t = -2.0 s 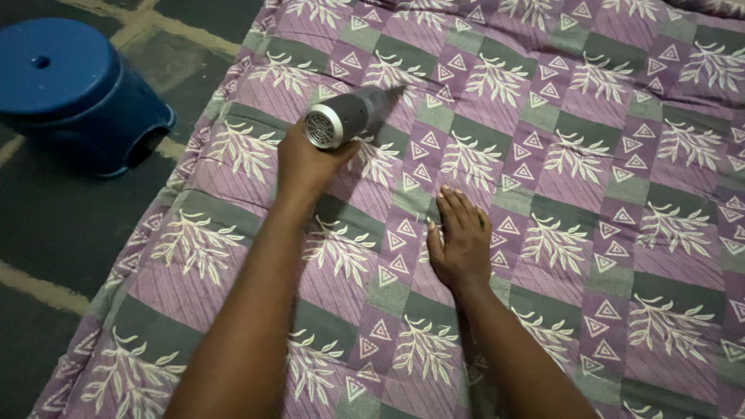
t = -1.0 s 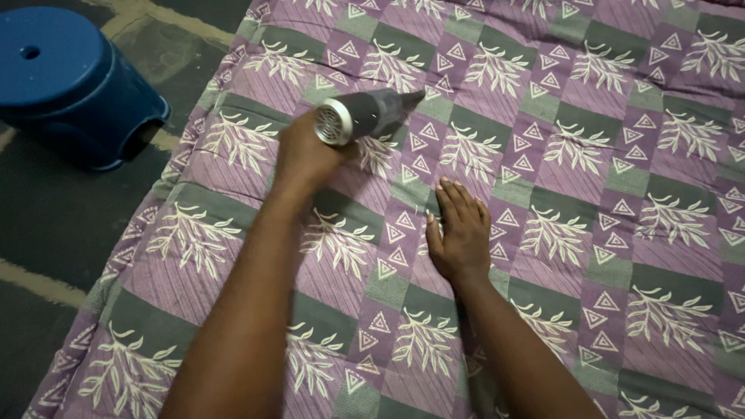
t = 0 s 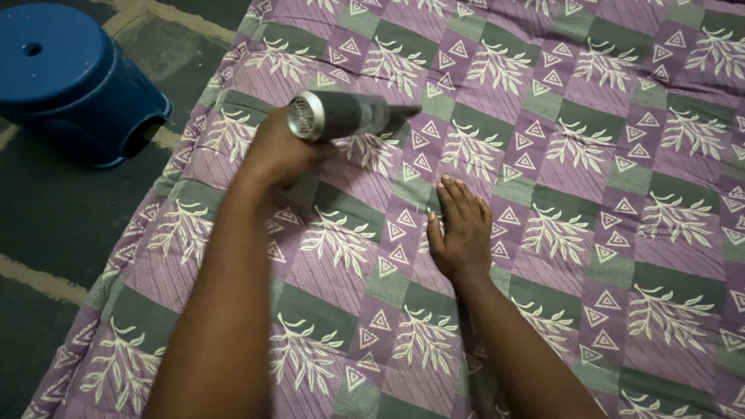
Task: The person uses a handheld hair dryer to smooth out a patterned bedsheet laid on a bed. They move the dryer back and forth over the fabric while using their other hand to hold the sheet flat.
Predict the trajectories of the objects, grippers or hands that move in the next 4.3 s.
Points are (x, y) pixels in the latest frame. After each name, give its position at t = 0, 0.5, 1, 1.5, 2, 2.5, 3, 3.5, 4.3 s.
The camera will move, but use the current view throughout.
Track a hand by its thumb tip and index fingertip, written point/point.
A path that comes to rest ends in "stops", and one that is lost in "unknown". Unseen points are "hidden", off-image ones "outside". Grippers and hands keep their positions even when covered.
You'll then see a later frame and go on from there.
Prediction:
black and silver handheld dryer/vacuum: (341, 114) (309, 104) (276, 95) (288, 95) (303, 99) (327, 110) (314, 110) (311, 109) (333, 115)
left hand: (333, 156)/(325, 122) (307, 147)/(298, 116) (281, 138)/(267, 114) (291, 136)/(274, 106) (304, 142)/(289, 108) (318, 155)/(312, 120) (309, 154)/(303, 123) (311, 150)/(306, 116) (323, 159)/(317, 124)

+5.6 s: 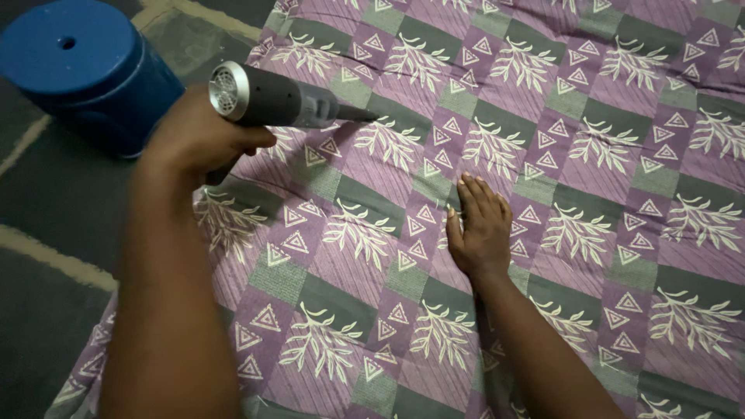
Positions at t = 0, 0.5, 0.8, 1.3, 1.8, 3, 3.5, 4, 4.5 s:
black and silver handheld dryer/vacuum: (272, 99) (310, 93) (255, 107) (326, 93) (267, 109) (342, 100) (289, 117) (335, 106) (328, 110)
left hand: (270, 146)/(264, 116) (308, 137)/(292, 109) (256, 153)/(254, 121) (326, 134)/(305, 110) (269, 154)/(263, 121) (338, 139)/(321, 107) (290, 159)/(288, 128) (333, 148)/(322, 115) (324, 151)/(317, 127)

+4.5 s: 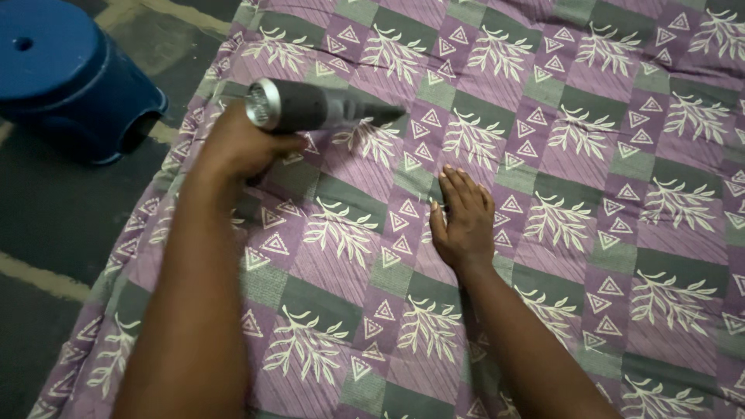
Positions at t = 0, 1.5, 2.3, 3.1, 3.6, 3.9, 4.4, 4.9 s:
black and silver handheld dryer/vacuum: (303, 106) (327, 125) (332, 117) (320, 114) (365, 110) (352, 110) (366, 111) (334, 126)
left hand: (301, 149)/(292, 124) (312, 167)/(307, 133) (324, 159)/(313, 131) (313, 161)/(305, 135) (361, 146)/(343, 109) (352, 151)/(337, 112) (363, 147)/(348, 108) (326, 166)/(322, 132)
right hand: (435, 205)/(442, 174) (448, 228)/(459, 192) (475, 240)/(486, 207) (477, 240)/(486, 207) (461, 223)/(471, 189) stops

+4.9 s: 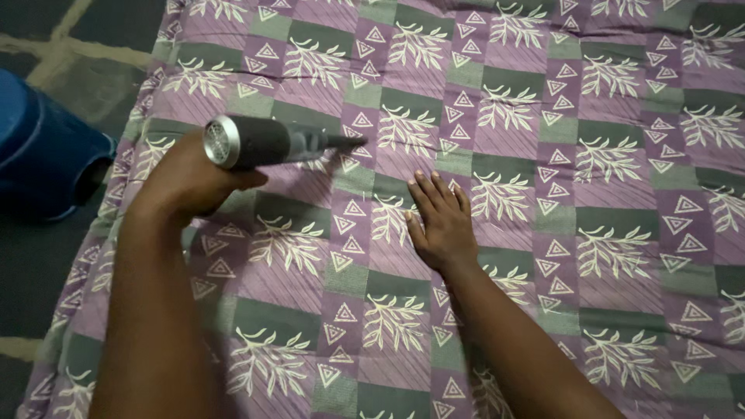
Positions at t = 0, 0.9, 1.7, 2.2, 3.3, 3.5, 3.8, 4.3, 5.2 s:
black and silver handheld dryer/vacuum: (263, 142) (273, 145) (302, 131) (263, 126) (244, 140) (286, 125) (284, 131) (306, 126) (330, 129)
left hand: (261, 183)/(253, 149) (266, 187)/(259, 153) (307, 165)/(285, 127) (263, 167)/(248, 140) (243, 182)/(236, 150) (286, 166)/(266, 133) (277, 175)/(265, 141) (309, 160)/(287, 128) (328, 163)/(308, 118)

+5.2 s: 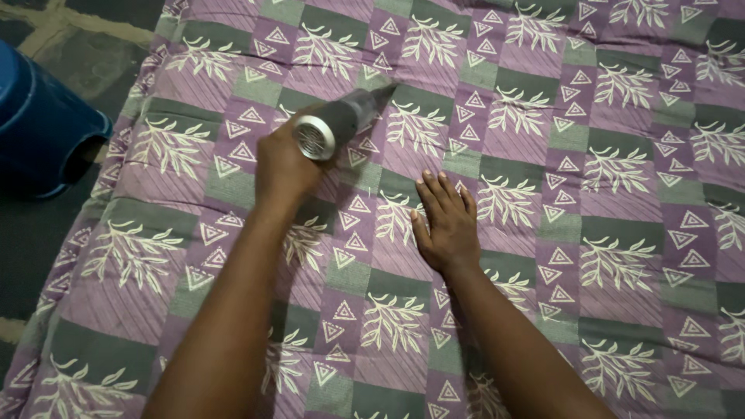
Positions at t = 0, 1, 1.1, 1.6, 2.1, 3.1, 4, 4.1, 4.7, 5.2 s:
black and silver handheld dryer/vacuum: (339, 122) (285, 129) (309, 123) (280, 140) (331, 126) (339, 220) (336, 197) (345, 195) (326, 139) (307, 116)
left hand: (334, 157)/(316, 110) (283, 171)/(273, 134) (309, 164)/(294, 129) (279, 180)/(276, 142) (330, 164)/(315, 122) (342, 242)/(327, 217) (334, 224)/(317, 188) (340, 225)/(327, 174) (323, 175)/(307, 140) (309, 158)/(296, 134)
right hand: (414, 212)/(419, 180) (413, 213)/(419, 179) (413, 213)/(418, 180) (414, 213)/(419, 181) (414, 213)/(419, 181) (359, 316)/(375, 280) (392, 278)/(400, 239) (409, 273)/(420, 235) (440, 229)/(450, 193) (437, 233)/(445, 199)

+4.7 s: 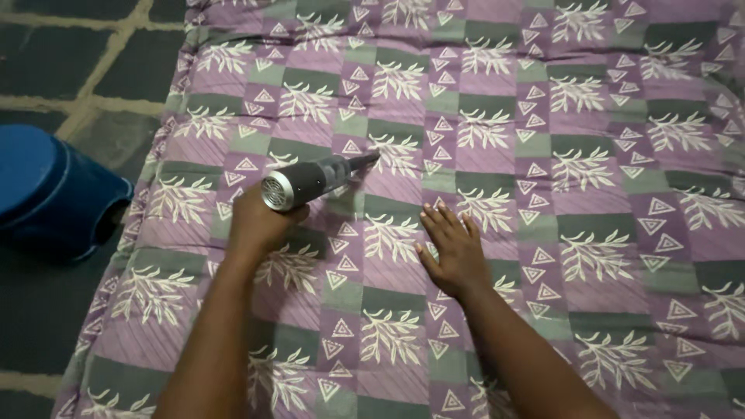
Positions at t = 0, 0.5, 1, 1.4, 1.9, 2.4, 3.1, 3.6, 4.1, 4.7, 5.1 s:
black and silver handheld dryer/vacuum: (306, 180) (290, 163) (303, 165) (307, 160) (333, 153) (301, 172) (296, 166) (323, 145) (286, 173) (314, 162) (313, 158)
left hand: (306, 211)/(291, 182) (294, 197)/(283, 179) (308, 195)/(291, 173) (311, 190)/(298, 169) (336, 184)/(315, 165) (298, 206)/(290, 187) (290, 203)/(284, 178) (323, 178)/(302, 152) (280, 208)/(273, 185) (311, 197)/(303, 174) (313, 191)/(302, 169)

